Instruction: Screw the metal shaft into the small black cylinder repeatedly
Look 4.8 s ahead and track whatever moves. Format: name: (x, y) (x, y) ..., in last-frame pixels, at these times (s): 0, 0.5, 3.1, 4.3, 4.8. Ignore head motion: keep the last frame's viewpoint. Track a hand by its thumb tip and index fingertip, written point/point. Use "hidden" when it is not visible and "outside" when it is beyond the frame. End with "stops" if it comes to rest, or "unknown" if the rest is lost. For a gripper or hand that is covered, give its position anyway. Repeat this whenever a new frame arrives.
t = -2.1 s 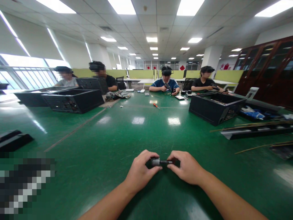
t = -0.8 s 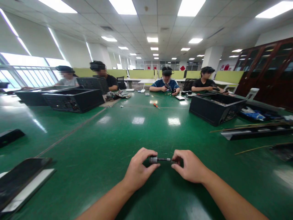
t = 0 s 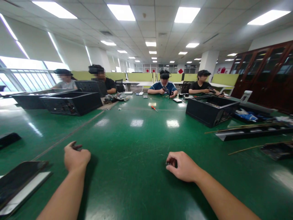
metal shaft with silver collar: (77, 147) (50, 158) (99, 152) (157, 163) (158, 164)
left hand: (87, 149)/(78, 143) (74, 150)/(43, 147) (108, 153)/(105, 147) (159, 167)/(161, 160) (159, 168)/(161, 161)
right hand: (168, 168)/(168, 166) (168, 169)/(167, 166) (163, 177)/(157, 158) (163, 166)/(161, 165) (163, 168)/(163, 166)

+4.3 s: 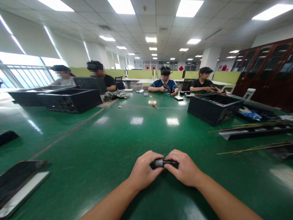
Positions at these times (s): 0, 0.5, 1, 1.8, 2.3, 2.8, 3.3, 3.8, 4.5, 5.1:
metal shaft with silver collar: (161, 163) (161, 164) (161, 164) (160, 164) (159, 162) (159, 162) (158, 161) (158, 161) (142, 145) (69, 171)
left hand: (163, 167)/(164, 160) (162, 168)/(164, 161) (161, 167)/(164, 161) (161, 167)/(163, 160) (160, 166)/(162, 159) (159, 165)/(162, 158) (158, 165)/(161, 157) (158, 164)/(161, 157) (144, 149)/(144, 142) (79, 169)/(72, 161)
right hand: (166, 166)/(165, 165) (166, 168)/(166, 166) (167, 168)/(167, 167) (169, 167)/(169, 166) (170, 166)/(171, 166) (172, 165)/(172, 164) stops

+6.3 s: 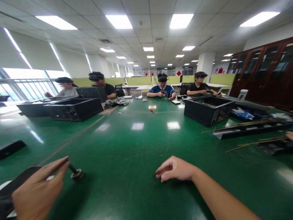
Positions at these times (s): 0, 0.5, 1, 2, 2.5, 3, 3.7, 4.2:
metal shaft with silver collar: (76, 173) (76, 173) (101, 171) (150, 166) (151, 167) (149, 168) (148, 166) (148, 165)
right hand: (162, 181)/(155, 175) (162, 182)/(155, 175) (162, 183)/(156, 176) (161, 173)/(158, 164) (160, 173)/(158, 172) (160, 172)/(159, 172) (162, 170)/(161, 170) (163, 169)/(162, 169)

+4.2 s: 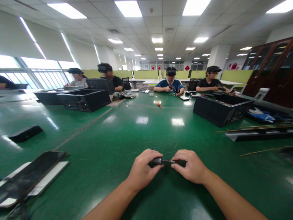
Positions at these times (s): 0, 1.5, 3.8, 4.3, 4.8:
metal shaft with silver collar: (160, 161) (155, 151) hidden (128, 170) (157, 162)
left hand: (161, 165)/(164, 158) (156, 155)/(156, 145) unknown
right hand: (173, 166)/(172, 165) (177, 162)/(176, 161) (171, 161)/(166, 156) (174, 153)/(171, 148) (169, 147)/(166, 145)

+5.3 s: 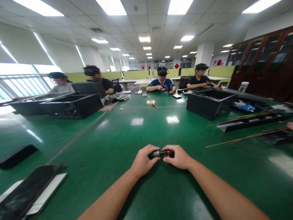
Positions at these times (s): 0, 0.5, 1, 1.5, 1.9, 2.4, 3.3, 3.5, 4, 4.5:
metal shaft with silver collar: (158, 153) (159, 155) (156, 154) (157, 156) (157, 156) (156, 155) (154, 154) (154, 153) (120, 140) hidden
left hand: (158, 157)/(161, 151) (160, 159)/(162, 152) (158, 159)/(160, 151) (159, 160)/(161, 153) (159, 159)/(161, 152) (157, 158)/(159, 151) (154, 157)/(157, 149) (154, 157)/(156, 149) (124, 142)/(121, 136) (91, 147)/(72, 144)

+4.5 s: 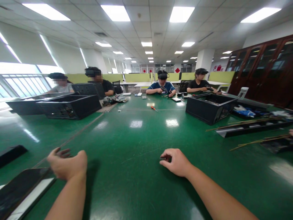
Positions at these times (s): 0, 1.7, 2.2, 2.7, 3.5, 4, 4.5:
metal shaft with silver collar: hidden hidden (75, 155) (103, 160) (155, 167) (153, 164) (152, 163)
small black cylinder: (164, 158) hidden hidden hidden (165, 165) (163, 163) (164, 163)
right hand: (161, 162)/(161, 160) (156, 171)/(152, 167) (156, 173)/(151, 168) (156, 172)/(152, 162) (159, 172)/(158, 166) (160, 168)/(159, 166) (161, 168)/(161, 166)

